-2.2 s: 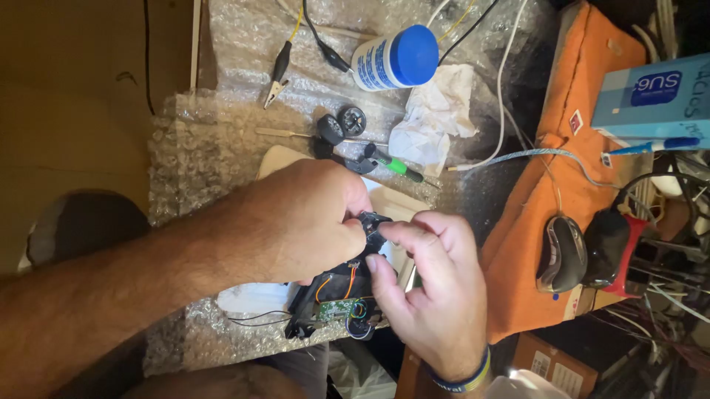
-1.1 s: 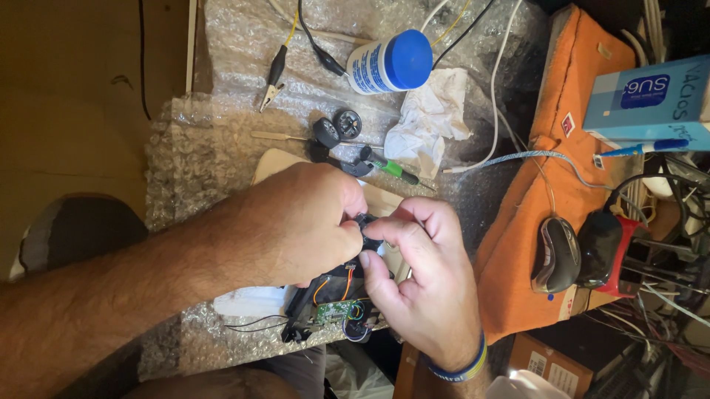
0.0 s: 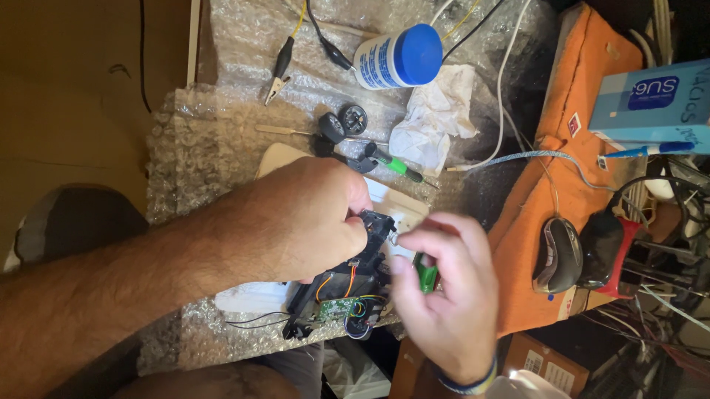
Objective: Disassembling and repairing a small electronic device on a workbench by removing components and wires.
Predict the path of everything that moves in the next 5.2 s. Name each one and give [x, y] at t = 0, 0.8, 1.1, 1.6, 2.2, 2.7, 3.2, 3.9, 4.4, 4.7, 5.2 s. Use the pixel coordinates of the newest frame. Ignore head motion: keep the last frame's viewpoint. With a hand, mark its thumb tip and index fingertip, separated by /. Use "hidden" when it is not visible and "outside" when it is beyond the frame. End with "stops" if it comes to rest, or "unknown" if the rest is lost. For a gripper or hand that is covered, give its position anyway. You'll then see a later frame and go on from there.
black toy car chassis with circuit board: [342, 282] [342, 282] [348, 276] [354, 278] [357, 274] [358, 275] [356, 274] [352, 274] [352, 274] [346, 272] [343, 272]
metal tweezers: hidden hidden [414, 269] [414, 269] [414, 269] [418, 255] [415, 252] [441, 295] [394, 297] [390, 289] [384, 288]
left hand: [346, 223]/[327, 239] [344, 224]/[335, 249] [354, 221]/[365, 226] [350, 225]/[358, 241] [346, 224]/[358, 240] [350, 224]/[360, 238] [346, 224]/[364, 238] [351, 223]/[370, 218] [352, 223]/[335, 250] [347, 219]/[331, 240] [342, 220]/[318, 233]
right hand: [396, 258]/[404, 239] [409, 277]/[411, 262] [456, 272]/[463, 255] [464, 298]/[461, 284] [441, 303]/[444, 295] [406, 284]/[418, 274] [405, 272]/[409, 277] [424, 317]/[480, 279] [408, 316]/[408, 296] [392, 307]/[407, 293] [384, 298]/[398, 288]

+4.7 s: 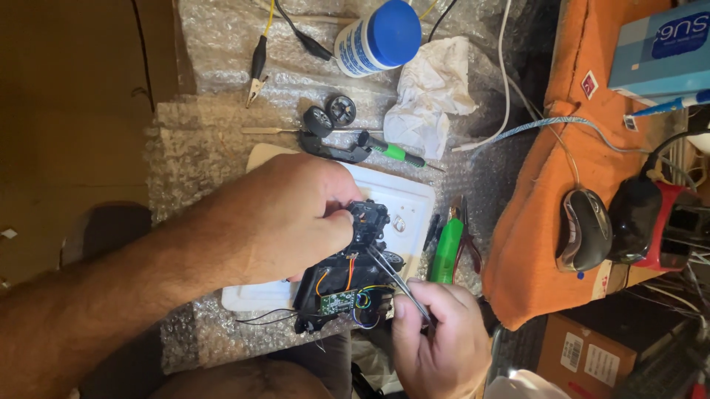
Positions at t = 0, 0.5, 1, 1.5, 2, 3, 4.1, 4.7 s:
black toy car chassis with circuit board: [347, 269] [345, 269] [345, 269] [345, 267] [346, 268] [348, 270] [359, 273] [363, 275]
metal tweezers: [399, 283] [394, 281] [390, 281] [392, 282] [390, 278] [410, 280] [444, 266] [443, 234]
tiny wire spring: hidden hidden hidden hidden hidden [379, 245] [422, 242] [419, 208]
left hand: [343, 217]/[330, 238] [340, 218]/[316, 233] [344, 218]/[322, 240] [340, 219]/[320, 242] [339, 217]/[324, 237] [338, 220]/[321, 243] [357, 226]/[374, 217] [356, 227]/[373, 235]
right hand: [404, 301]/[419, 285] [396, 291]/[410, 281] [390, 289]/[403, 283] [393, 293]/[404, 282] [390, 287]/[400, 281] [417, 290]/[424, 287] [455, 288]/[452, 281] [448, 253]/[442, 249]

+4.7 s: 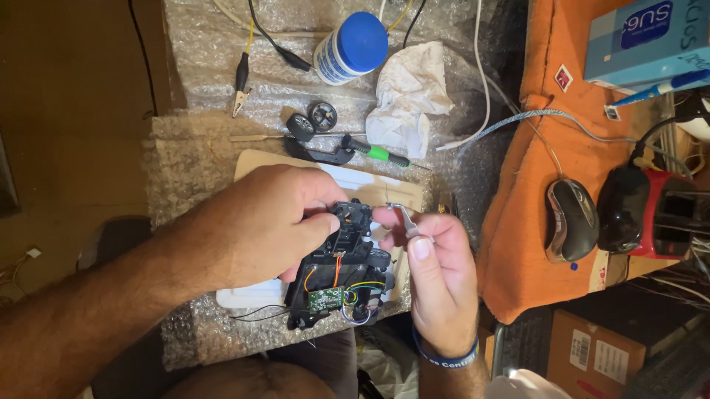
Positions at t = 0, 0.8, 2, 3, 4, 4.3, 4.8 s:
metal tweezers: [410, 225] [414, 218] [420, 218] [385, 280] [363, 279] [354, 270] [365, 275]
tiny wire spring: [388, 202] [392, 193] [400, 194] [358, 247] [349, 243] stops
left hand: [327, 221]/[346, 229] [328, 223]/[347, 235] [330, 224]/[348, 224] [334, 234]/[345, 217] [327, 232]/[341, 217] stops
right hand: [416, 243]/[413, 240] [421, 237]/[413, 234] [427, 239]/[421, 232] [389, 296]/[399, 297] [363, 299]/[379, 307] [356, 294]/[374, 299] [369, 295]/[381, 302]

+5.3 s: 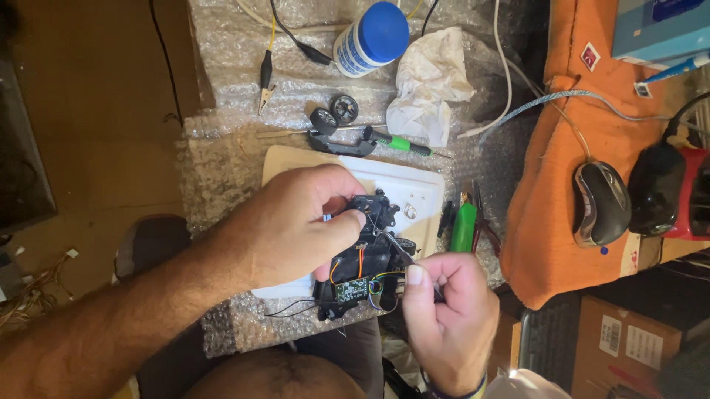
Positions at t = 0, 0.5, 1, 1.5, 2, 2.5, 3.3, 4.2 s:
metal tweezers: [404, 254] [396, 235] [395, 230] [393, 229] [391, 229] [405, 229] [448, 160] [448, 160]
tiny wire spring: [376, 228] [366, 215] [369, 212] [364, 209] [367, 206] hidden hidden hidden
left hand: [358, 219]/[371, 211] [366, 199]/[341, 232] [367, 206]/[360, 225] [358, 200]/[378, 204] [359, 202]/[376, 209] [359, 201]/[377, 210] [358, 205]/[367, 213] [351, 203]/[366, 213]
right hand: [416, 273]/[422, 276] [408, 252]/[415, 246] [405, 241]/[408, 241] [405, 243]/[409, 241] [405, 245]/[402, 230] [420, 247]/[423, 231] [487, 212]/[492, 181] [489, 254]/[486, 238]

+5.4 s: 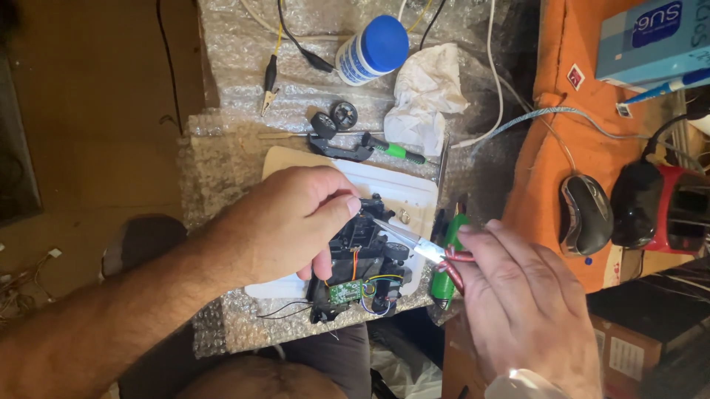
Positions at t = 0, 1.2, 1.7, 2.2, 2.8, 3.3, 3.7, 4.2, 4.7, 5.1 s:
red-handled needle-nose pliers: [428, 250] [417, 240] [417, 239] [416, 241] [419, 247] [419, 240] [424, 240] [444, 233] [371, 195] [363, 191]
left hand: [352, 205]/[364, 210] [351, 203]/[355, 223] [354, 205]/[363, 214] [356, 204]/[362, 220] [354, 203]/[363, 214] [358, 204]/[362, 220] [355, 205]/[364, 216] [360, 200]/[347, 229] [338, 196]/[334, 233] [337, 209]/[323, 254]
right hand: [460, 267]/[458, 257] [441, 263]/[445, 243] [438, 260]/[441, 242] [446, 269]/[449, 254] [451, 275]/[455, 269] [440, 258]/[445, 248] [446, 264]/[452, 250] [421, 268]/[438, 244] [364, 219]/[371, 208] [367, 218]/[364, 208]

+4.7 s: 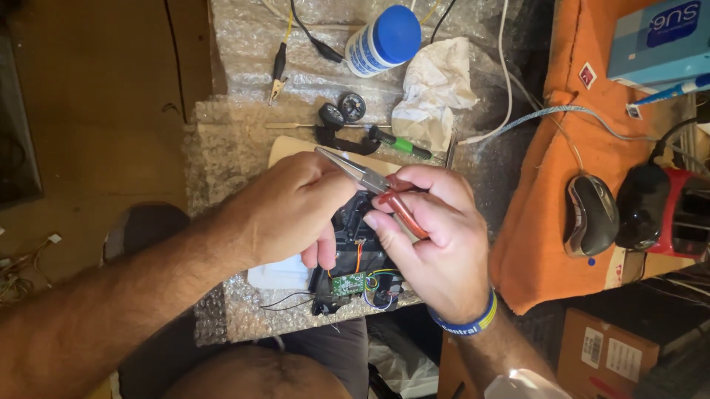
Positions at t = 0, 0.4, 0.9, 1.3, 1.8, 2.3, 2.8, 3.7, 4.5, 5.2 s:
red-handled needle-nose pliers: [380, 187] [372, 183] [368, 183] [366, 182] [374, 184] [365, 178] [423, 168] [421, 165] [417, 164] [514, 235]
left hand: [347, 187]/[341, 225] [345, 201]/[331, 245] [345, 209]/[349, 232] [347, 208]/[350, 236] [346, 215]/[345, 243] [347, 217]/[357, 237] [374, 207]/[355, 227] [368, 204]/[373, 221] [362, 171]/[368, 176] [380, 272]/[410, 273]
right hand: [371, 212]/[379, 201] [375, 211]/[371, 201] [375, 207]/[371, 197] [377, 207]/[371, 199] [382, 209]/[379, 204] [377, 205]/[375, 197] [416, 204]/[410, 205] [421, 206]/[406, 196] [415, 203]/[408, 200] [487, 282]/[469, 280]

